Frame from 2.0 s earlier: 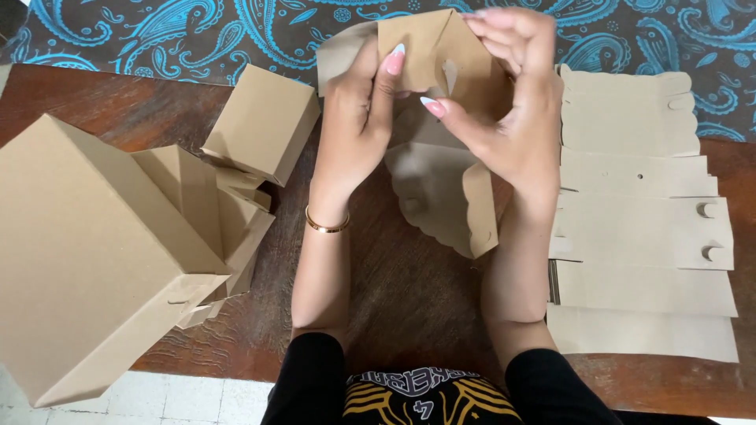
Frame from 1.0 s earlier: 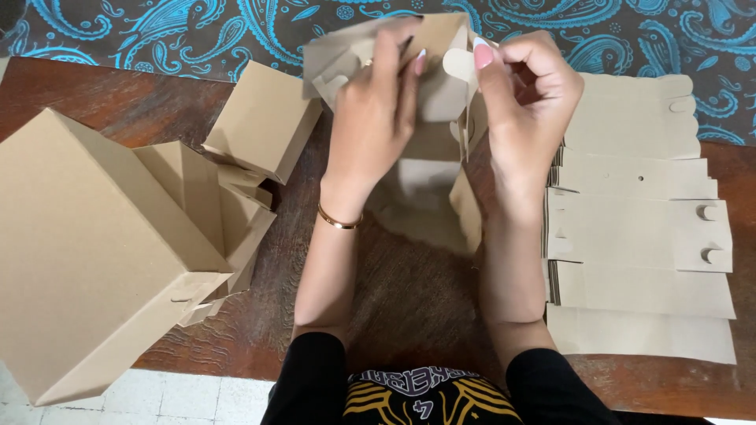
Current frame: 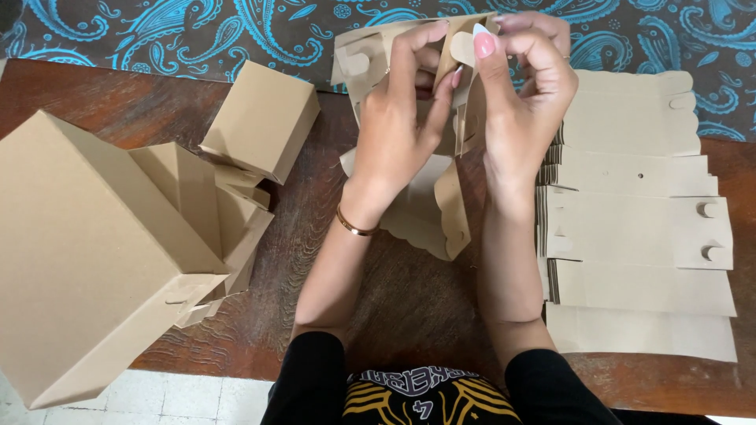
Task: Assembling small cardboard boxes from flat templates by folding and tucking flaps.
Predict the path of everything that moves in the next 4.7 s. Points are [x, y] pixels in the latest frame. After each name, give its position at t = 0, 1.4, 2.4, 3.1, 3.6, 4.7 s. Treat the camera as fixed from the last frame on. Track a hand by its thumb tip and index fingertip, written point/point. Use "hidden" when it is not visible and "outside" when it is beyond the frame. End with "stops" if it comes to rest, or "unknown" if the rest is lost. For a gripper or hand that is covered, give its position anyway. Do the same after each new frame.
small kraft cardboard box with scalloped lid: [419, 120] [401, 117] [488, 128] [431, 89] [472, 79] [451, 108]
left hand: [454, 75]/[438, 35] [457, 81]/[473, 44] [429, 83]/[412, 16] [432, 63]/[368, 8] [478, 110]/[441, 16] [447, 64]/[432, 36]
right hand: [483, 36]/[485, 57] [487, 34]/[497, 13] [636, 27]/outside [580, 27]/[538, 40] [486, 58]/[526, 16] [487, 38]/[506, 12]

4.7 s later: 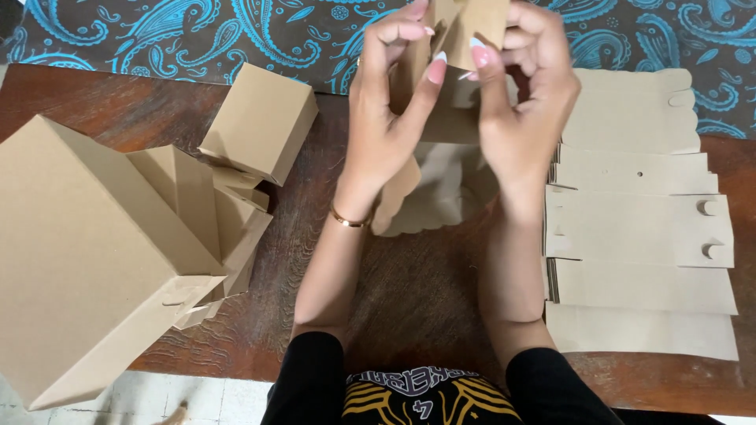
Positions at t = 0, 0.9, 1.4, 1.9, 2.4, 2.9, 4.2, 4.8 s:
small kraft cardboard box with scalloped lid: [446, 109] [439, 86] [428, 97] [424, 97] [423, 95] [422, 94] [427, 74] [438, 83]
left hand: [442, 66]/[426, 38] [433, 57]/[420, 49] [410, 49]/[406, 56] [399, 51]/[398, 62] [406, 57]/[401, 75] [420, 54]/[414, 62] [427, 59]/[419, 58] [415, 52]/[426, 65]
right hand: [481, 39]/[499, 13] [444, 58]/[462, 23] [438, 68]/[449, 28] [428, 73]/[438, 31] [431, 70]/[438, 34] [437, 68]/[441, 30] [440, 60]/[440, 62] [437, 65]/[467, 24]

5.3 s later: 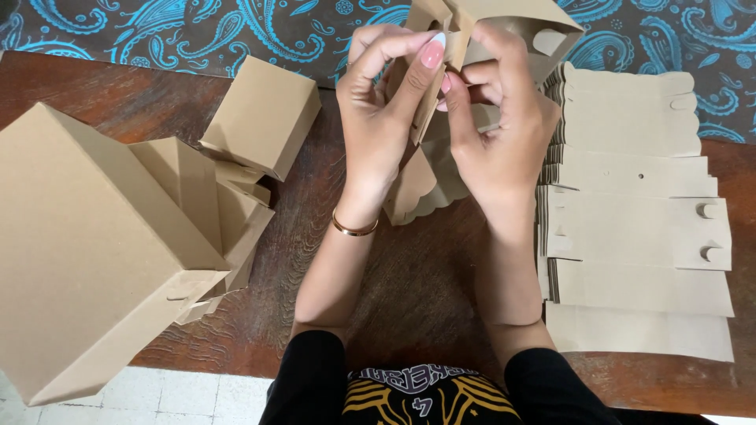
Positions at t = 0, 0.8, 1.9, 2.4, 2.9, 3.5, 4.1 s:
small kraft cardboard box with scalloped lid: [467, 89] [472, 85] [401, 81] [398, 92] [400, 79] [418, 86] [440, 111]
left hand: [434, 54]/[433, 44] [445, 56]/[437, 43] [286, 24]/outside [251, 29]/[240, 9] [239, 18]/outside [281, 5]/outside [343, 15]/outside
right hand: [453, 73]/[471, 37] [451, 81]/[458, 40] [573, 72]/[588, 31] [525, 147]/[513, 15] [525, 227]/[544, 35] [480, 184]/[534, 46] [507, 112]/[559, 63]

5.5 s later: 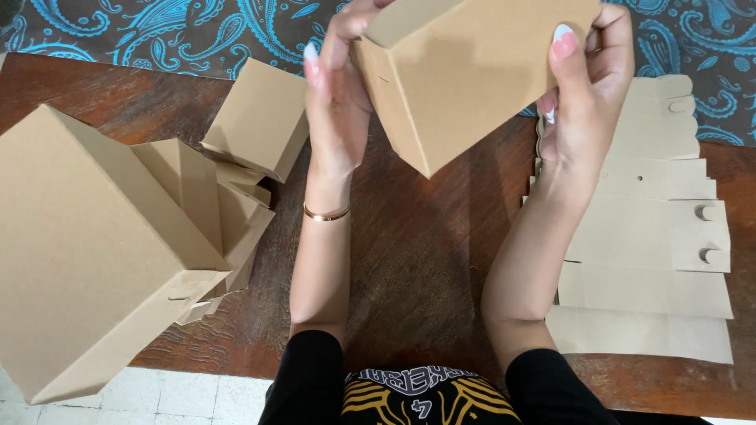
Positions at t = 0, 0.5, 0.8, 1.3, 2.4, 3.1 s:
small kraft cardboard box with scalloped lid: [467, 65] [456, 66] [449, 60] [434, 71] [411, 45] [267, 58]
left hand: [324, 51]/[392, 27] [427, 105]/[390, 50] [429, 117]/[385, 39] [406, 114]/[361, 42] [437, 77]/[398, 20] [578, 181]/[588, 152]
right hand: [562, 32]/[572, 30] [483, 103]/outside [488, 115]/[555, 44] [471, 115]/[546, 37] [489, 29]/[491, 17] [329, 98]/[335, 99]

